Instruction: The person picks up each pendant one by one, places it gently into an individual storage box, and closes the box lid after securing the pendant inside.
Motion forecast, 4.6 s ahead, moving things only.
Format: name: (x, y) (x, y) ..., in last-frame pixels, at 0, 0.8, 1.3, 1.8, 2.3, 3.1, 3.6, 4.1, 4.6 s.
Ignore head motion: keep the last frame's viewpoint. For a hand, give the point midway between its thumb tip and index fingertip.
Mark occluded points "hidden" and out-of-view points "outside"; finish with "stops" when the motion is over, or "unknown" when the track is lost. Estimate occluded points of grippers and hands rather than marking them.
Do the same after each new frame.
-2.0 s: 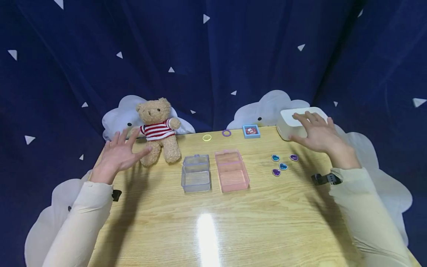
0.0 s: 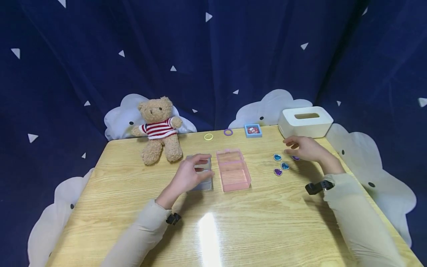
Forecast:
blue heart pendant: (278, 157) (278, 157) (278, 157) (278, 157) (276, 157) (268, 152) (254, 157) (245, 168) (242, 170)
left hand: (214, 165) (227, 172) (230, 172) stops
right hand: (286, 146) (280, 154) (280, 156) (278, 158) (278, 157) (270, 154) (255, 159) (247, 169) (244, 172)

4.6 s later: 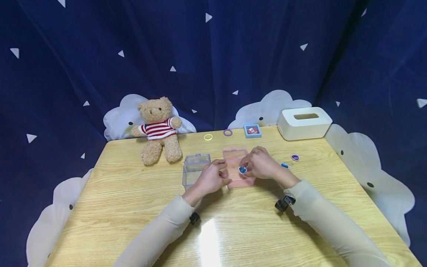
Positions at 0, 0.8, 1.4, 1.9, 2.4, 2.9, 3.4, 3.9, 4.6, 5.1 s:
right hand: (244, 172) (243, 170) (243, 176) (245, 177) (243, 172) (254, 158) (273, 153) (282, 164) stops

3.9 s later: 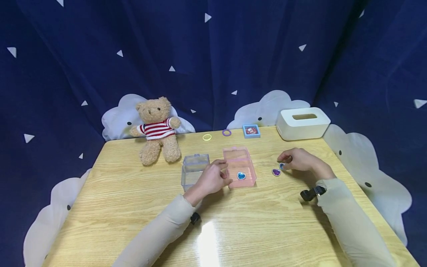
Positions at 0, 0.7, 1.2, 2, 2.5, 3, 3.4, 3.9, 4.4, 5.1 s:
blue heart pendant: (283, 166) (282, 165) (282, 163) (269, 157) (253, 160) (242, 168) (241, 173) stops
right hand: (281, 164) (282, 165) (282, 165) (271, 158) (255, 161) (244, 169) (243, 174) (245, 176) (245, 174) (254, 160)

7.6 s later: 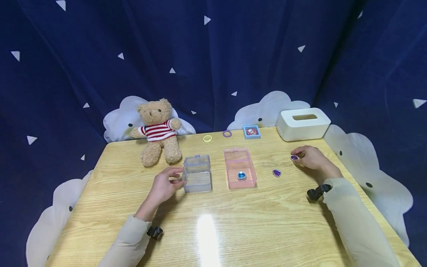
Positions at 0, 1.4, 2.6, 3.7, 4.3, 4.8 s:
purple heart pendant: (294, 157) (282, 153) (224, 166) (202, 177) (204, 179) (205, 180)
right hand: (293, 157) (283, 154) (226, 167) (203, 179) stops

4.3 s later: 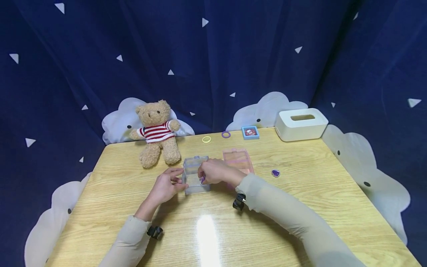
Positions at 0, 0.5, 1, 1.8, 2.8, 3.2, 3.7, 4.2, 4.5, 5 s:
purple heart pendant: (276, 173) (276, 173) (276, 173) (276, 173) (275, 172) (275, 171) (273, 169) (260, 161) (245, 161) (218, 165)
right hand: (204, 182) (203, 181) (210, 169) (257, 155) (275, 173) (275, 173) (274, 170) (260, 162) (246, 162) (219, 167)

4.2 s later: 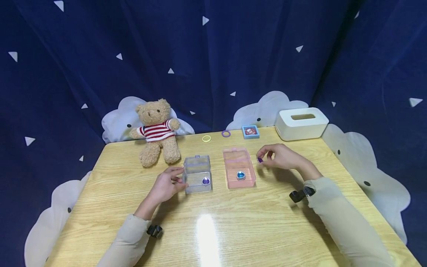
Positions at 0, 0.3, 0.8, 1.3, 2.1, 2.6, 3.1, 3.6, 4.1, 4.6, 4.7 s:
purple heart pendant: (260, 160) (245, 161) (218, 165) (203, 173) (201, 178) (198, 181) (195, 183) stops
right hand: (261, 161) (247, 162) (220, 167) (204, 174) (202, 181) (202, 181) (204, 175) (208, 163) stops

